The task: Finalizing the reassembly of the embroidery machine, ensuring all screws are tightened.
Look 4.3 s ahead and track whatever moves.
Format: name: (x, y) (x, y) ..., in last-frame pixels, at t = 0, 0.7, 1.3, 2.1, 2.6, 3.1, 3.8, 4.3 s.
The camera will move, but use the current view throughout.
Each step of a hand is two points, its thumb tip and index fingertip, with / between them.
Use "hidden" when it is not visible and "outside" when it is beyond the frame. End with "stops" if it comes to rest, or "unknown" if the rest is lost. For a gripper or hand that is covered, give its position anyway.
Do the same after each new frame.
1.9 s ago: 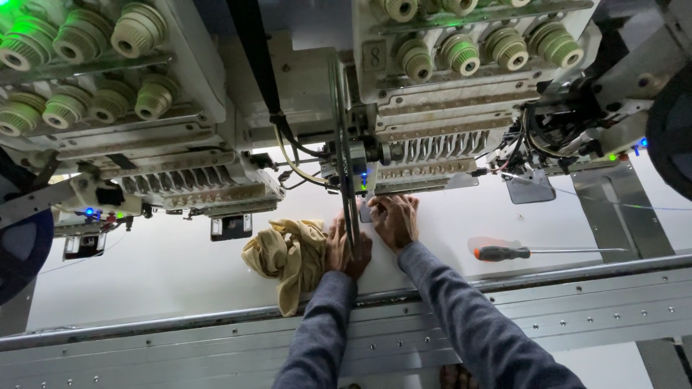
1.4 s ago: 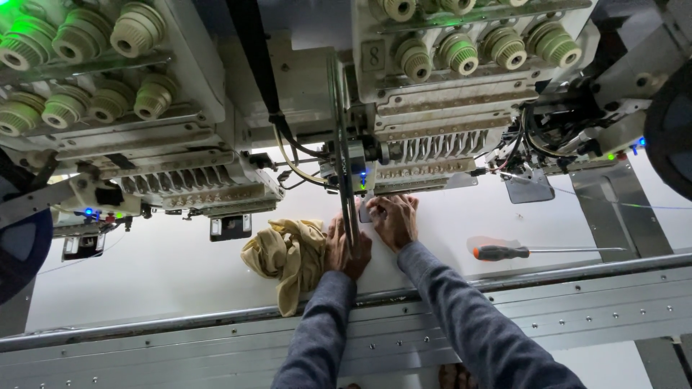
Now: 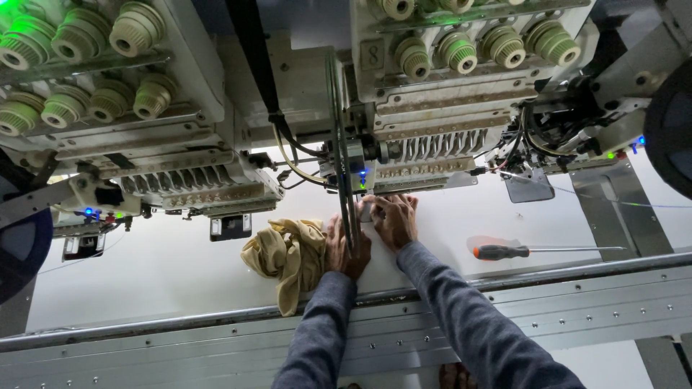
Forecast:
left hand: (363, 231)/(362, 211) (364, 230)/(359, 210) (365, 231)/(361, 211) (364, 232)/(357, 207) (366, 232)/(361, 204) (363, 231)/(358, 200) (379, 235)/(393, 201) (379, 233)/(385, 199)
right hand: (375, 209)/(369, 204) (373, 209)/(367, 203) (374, 209)/(367, 204) (375, 208)/(368, 204) (374, 208)/(365, 202) (376, 205)/(374, 203) (393, 202)/(390, 196) (395, 201)/(393, 195)

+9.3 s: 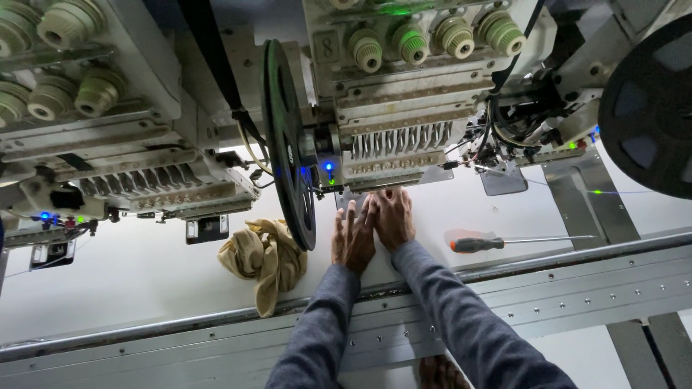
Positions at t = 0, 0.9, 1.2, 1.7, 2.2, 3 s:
screwdriver with gray and orange handle: (489, 244) (489, 244) (489, 244) (427, 237) (382, 177) (397, 175)
left hand: (363, 231)/(373, 201) (360, 233)/(364, 204) (358, 235)/(363, 207) (359, 235)/(363, 205) (394, 190)/(391, 189) (395, 184)/(387, 177)
right hand: (372, 202)/(374, 196) (389, 222)/(371, 209) (443, 248)/(433, 229) (401, 246)/(392, 222) (382, 192)/(380, 152) (403, 183)/(390, 151)

